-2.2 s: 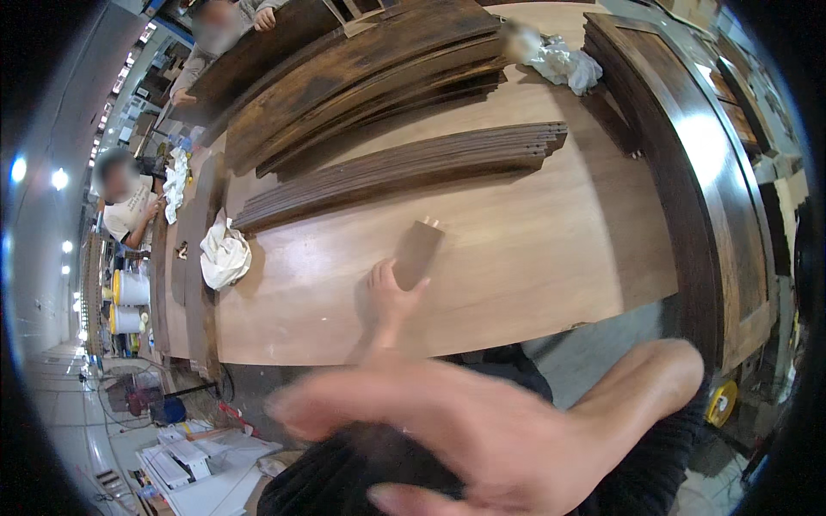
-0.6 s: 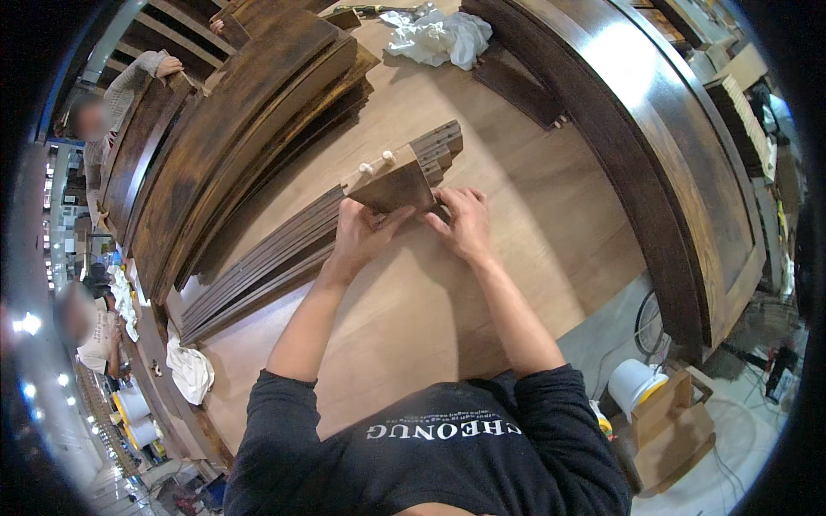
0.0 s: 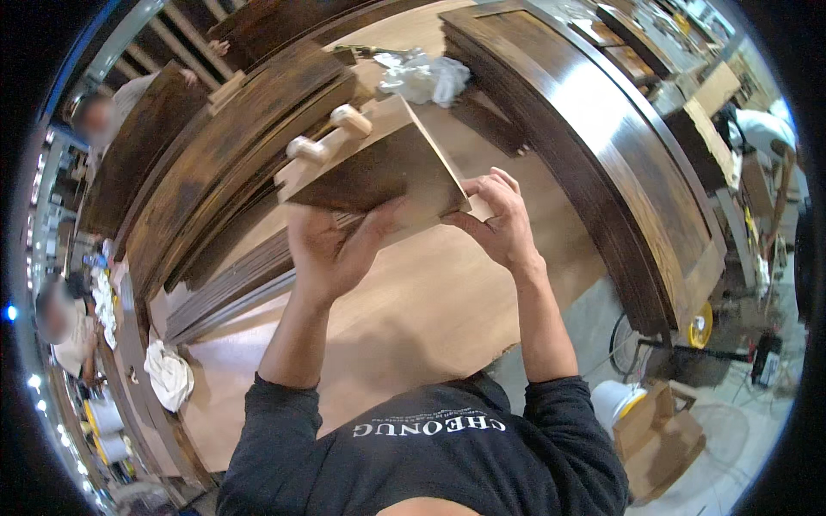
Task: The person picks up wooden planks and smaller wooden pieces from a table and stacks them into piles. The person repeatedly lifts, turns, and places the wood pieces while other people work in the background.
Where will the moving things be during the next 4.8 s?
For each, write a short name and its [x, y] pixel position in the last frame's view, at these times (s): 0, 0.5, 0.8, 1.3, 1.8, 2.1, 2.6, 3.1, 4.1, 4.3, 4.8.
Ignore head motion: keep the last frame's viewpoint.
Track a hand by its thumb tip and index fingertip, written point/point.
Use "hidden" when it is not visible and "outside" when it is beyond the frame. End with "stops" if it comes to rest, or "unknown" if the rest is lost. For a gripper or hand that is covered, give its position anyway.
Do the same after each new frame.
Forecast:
short wooden rail with dowels: [381, 174] [445, 191] [478, 220] [523, 199] [546, 174] [564, 168] [556, 179] [587, 183] [581, 167] [576, 165] [591, 163]
long grooved wooden strip: [289, 284] [421, 329] [372, 392] [156, 438] [245, 284] [291, 275] [302, 304] [333, 307] [496, 295] [492, 287] [453, 273]
thin dark wooden panel: [219, 148] [219, 148] [219, 148] [219, 148] [219, 148] [219, 148] [222, 152] [224, 159] [425, 228] [424, 228] [420, 238]
left hand: [397, 214]/[394, 187] [456, 216]/[450, 202] [481, 244]/[476, 235] [318, 316]/[303, 298] [333, 310]/[319, 301] [335, 315]/[318, 310] [216, 212]/[187, 189] [165, 246]/[158, 233] [274, 302]/[282, 271] [276, 299]/[284, 271] [279, 298]/[280, 253]
right hand: [451, 221]/[455, 197] [514, 253]/[518, 241] [524, 239]/[540, 218] [500, 199]/[551, 175] [529, 168]/[569, 141] [536, 169]/[579, 138] [535, 182]/[577, 161] [565, 184]/[596, 157] [574, 167]/[603, 132] [575, 167]/[601, 133] [583, 145]/[605, 138]

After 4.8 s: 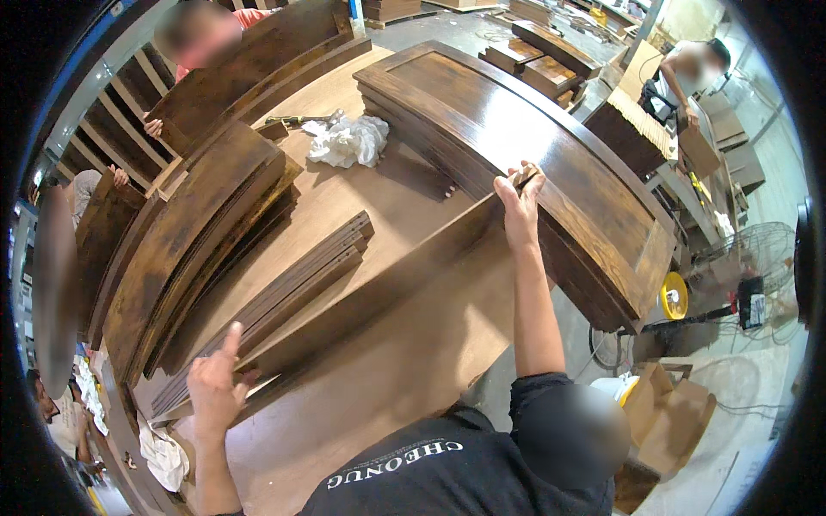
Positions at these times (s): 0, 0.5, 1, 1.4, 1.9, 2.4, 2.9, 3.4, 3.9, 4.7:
short wooden rail with dowels: [512, 191] [508, 198] [476, 223] [479, 228] [470, 248] [474, 243] [473, 233] [478, 218] [483, 219] hidden
long grooved wooden strip: [368, 333] [310, 377] [272, 404] [345, 346] [331, 363] [323, 365] [333, 362] [319, 360] [330, 348] [251, 419]
thin dark wooden panel: [368, 297] [335, 329] [286, 349] [313, 340] [314, 356] [311, 347] [325, 339] [303, 329] [298, 321] [263, 371]
left hand: [251, 371]/[242, 331] [269, 383]/[254, 355] [227, 410]/[204, 402] [235, 416]/[194, 391] [234, 423]/[222, 403] [212, 424]/[219, 411] [236, 409]/[220, 381] [241, 415]/[198, 425] [237, 422]/[210, 421] outside
right hand: [499, 177]/[523, 162] [497, 174]/[519, 156] [444, 210]/[473, 191] [454, 208]/[480, 188] [462, 215]/[497, 194] [457, 215]/[496, 196] [457, 203]/[489, 183] [458, 173]/[482, 176] [448, 184]/[482, 167] [208, 417]/[203, 393]

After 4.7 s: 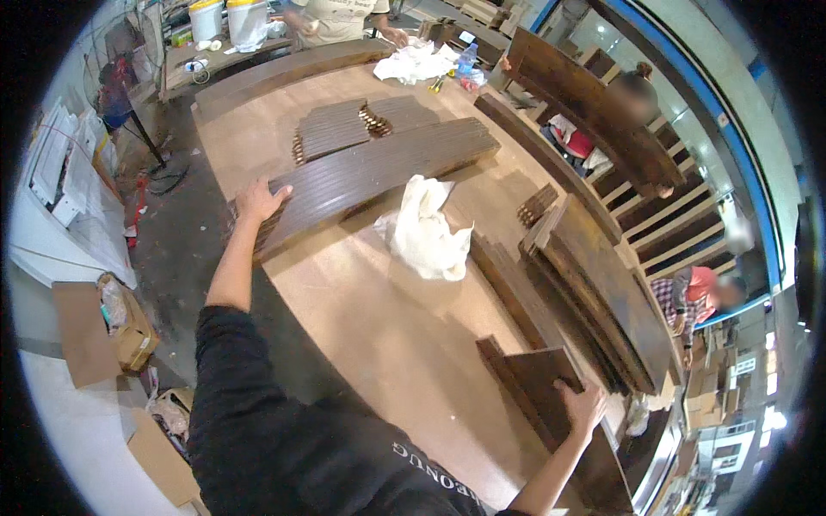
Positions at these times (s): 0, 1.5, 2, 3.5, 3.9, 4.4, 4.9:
thin dark wooden panel: [574, 426] [559, 394] [576, 416] [549, 403] [556, 406] [566, 411] [580, 418]
bundle of short doweled rails: [323, 141] [302, 157] [403, 314] [440, 283] stops
bundle of short doweled rails: [330, 117] [330, 117] [330, 117] [333, 129] [330, 128] [319, 153] [365, 247]
left hand: [289, 195]/[264, 181] [294, 183]/[299, 140] [352, 341]/[378, 287] [336, 143]/[330, 101] [336, 140]/[332, 105] [321, 164]/[306, 141] [317, 279]/[323, 216]
right hand: [557, 387]/[575, 384] [559, 380]/[584, 377] [562, 370]/[584, 366] [567, 415]/[587, 412] [566, 407]/[583, 406] [562, 394]/[587, 392] [564, 368]/[590, 359]

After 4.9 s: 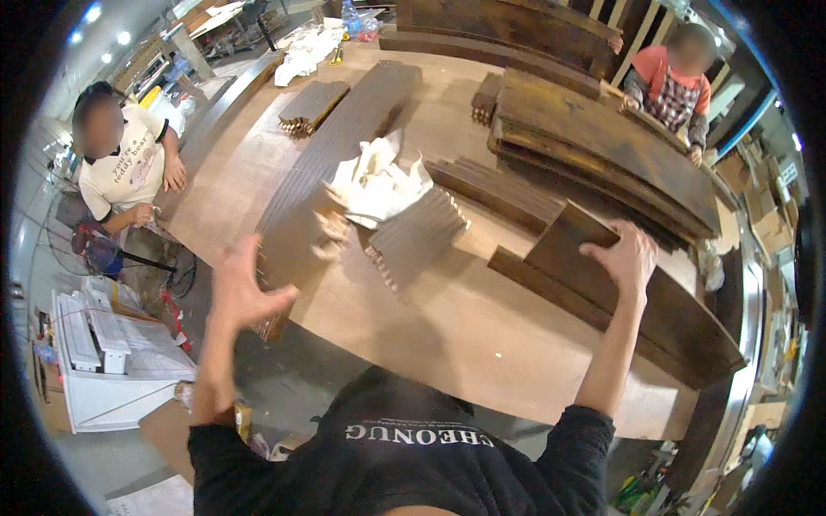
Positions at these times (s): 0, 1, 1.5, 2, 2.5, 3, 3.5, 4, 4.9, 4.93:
thin dark wooden panel: [632, 299] [625, 294] [608, 292] [622, 298] [625, 311] [661, 331] [651, 314] [652, 307] [603, 275] [595, 269]
bundle of short doweled rails: [299, 243] [366, 272] stops
bundle of short doweled rails: [310, 101] [310, 101] [304, 101] [301, 104] [270, 143] [402, 285] [614, 413] [668, 430] [709, 386] [709, 386]
left hand: [285, 291]/[259, 238] [309, 163]/[293, 140] [304, 128]/[300, 107] [299, 129]/[287, 105] [254, 172]/[241, 144] [375, 309]/[421, 252] [549, 400]/[591, 370] [635, 398]/[660, 394] [565, 405]/[568, 398] [551, 393]/[552, 388]
right hand: [587, 249]/[614, 227] [590, 255]/[620, 244] [604, 286]/[624, 273] [612, 299]/[627, 283] [580, 277]/[608, 278] [594, 274]/[618, 257] [683, 347]/[697, 340] [657, 308]/[670, 303] [668, 306]/[682, 301] [669, 303]/[682, 298]

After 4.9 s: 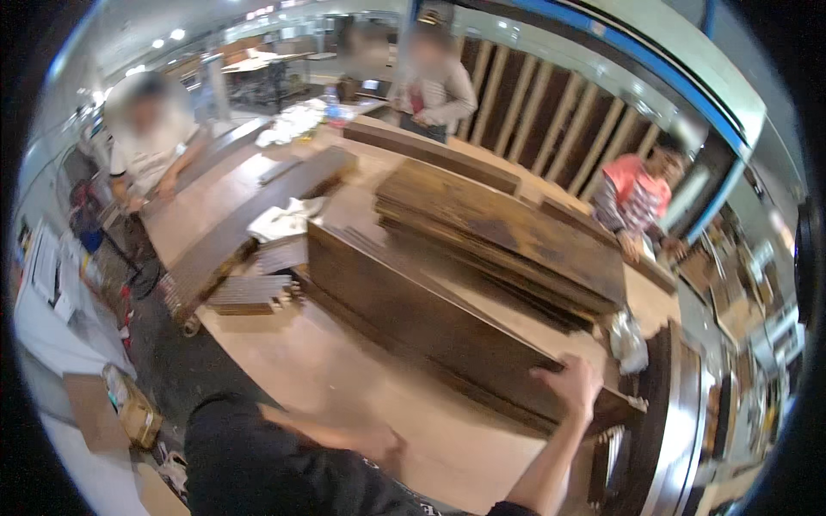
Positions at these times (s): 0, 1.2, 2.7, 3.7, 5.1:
thin dark wooden panel: [441, 333] [418, 366] [433, 393] [435, 352] [517, 391]
bundle of short doweled rails: [279, 169] [277, 188] [280, 180] [216, 207] [586, 477]
left hand: [397, 455]/[403, 452] [263, 207]/[266, 188] [282, 186]/[274, 173] [195, 223]/[203, 187] [568, 467]/[578, 465]
right hand: [534, 373]/[559, 370] [455, 382]/[468, 371] [496, 405]/[505, 389] [448, 343]/[467, 334] [517, 390]/[530, 379]

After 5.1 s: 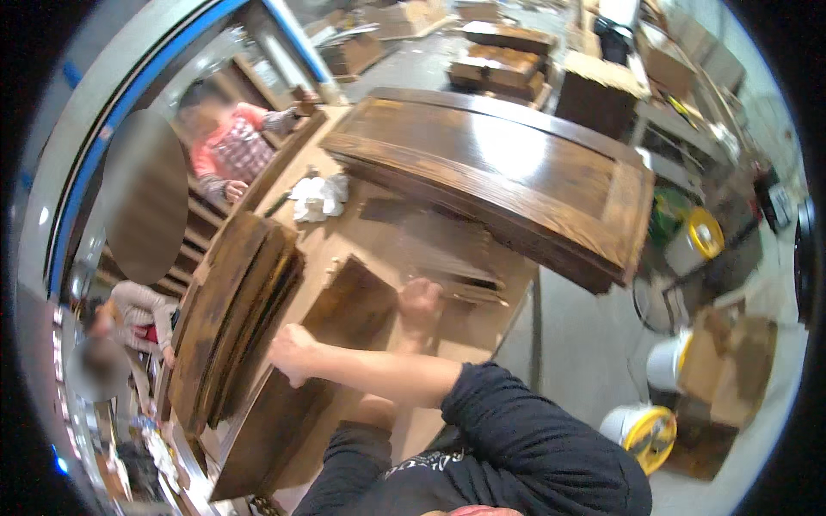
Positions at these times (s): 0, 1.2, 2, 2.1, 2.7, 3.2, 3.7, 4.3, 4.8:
thin dark wooden panel: [303, 381] [281, 404] [264, 442] [264, 442] [266, 434] [267, 426] [265, 432] [265, 427] [264, 435]
short wooden rail with dowels: hidden [424, 376] outside outside outside [234, 501] [224, 484] [220, 484] [230, 478]
left hand: [437, 297]/[435, 287] [421, 389]/[413, 380] outside outside outside/[229, 506] [227, 502]/[221, 487] [227, 478]/[212, 476] [223, 479]/[210, 476] [233, 474]/[217, 473]
right hand: [300, 382]/[296, 365] [301, 375]/[297, 346] [262, 431]/[255, 413] [265, 427]/[259, 410] [268, 423]/[257, 400] stops

